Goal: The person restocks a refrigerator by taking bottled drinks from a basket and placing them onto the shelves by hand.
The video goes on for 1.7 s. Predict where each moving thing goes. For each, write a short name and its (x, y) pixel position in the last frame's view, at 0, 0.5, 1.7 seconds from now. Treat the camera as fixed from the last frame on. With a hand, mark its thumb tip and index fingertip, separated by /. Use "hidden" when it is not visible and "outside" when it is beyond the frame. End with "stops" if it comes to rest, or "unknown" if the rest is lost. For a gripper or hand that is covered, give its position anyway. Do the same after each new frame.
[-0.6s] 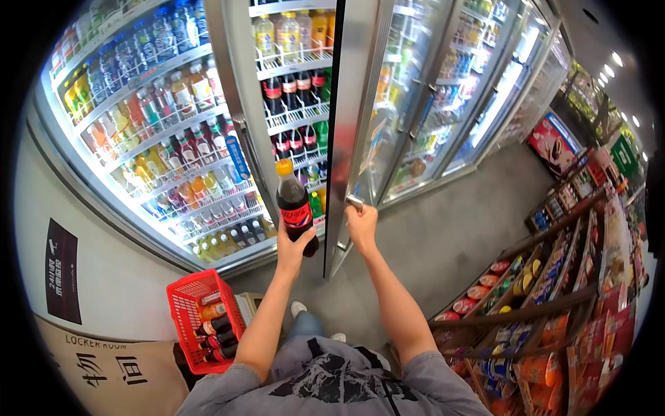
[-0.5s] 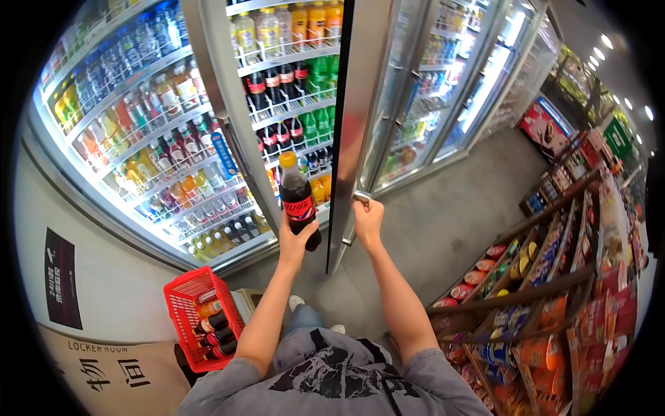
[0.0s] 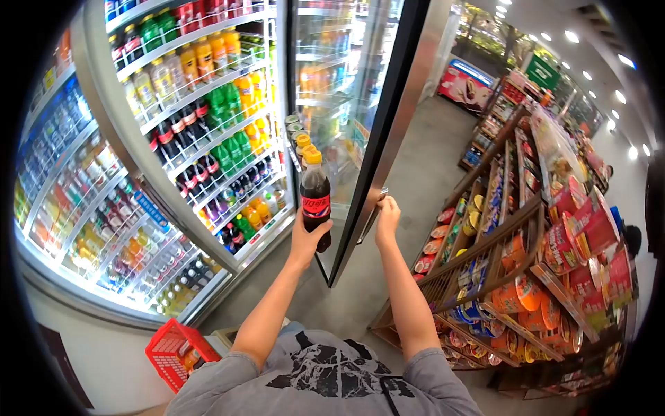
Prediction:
cola bottle with yellow cap and red label: (316, 202) (297, 180) (207, 106)
glass refrigerator door: (359, 130) (398, 101) (398, 101)
left hand: (330, 222)/(316, 203) (303, 196)/(295, 184) (207, 117)/(201, 105)
right hand: (382, 200)/(377, 199) (293, 188)/(302, 173) (207, 114)/(215, 99)

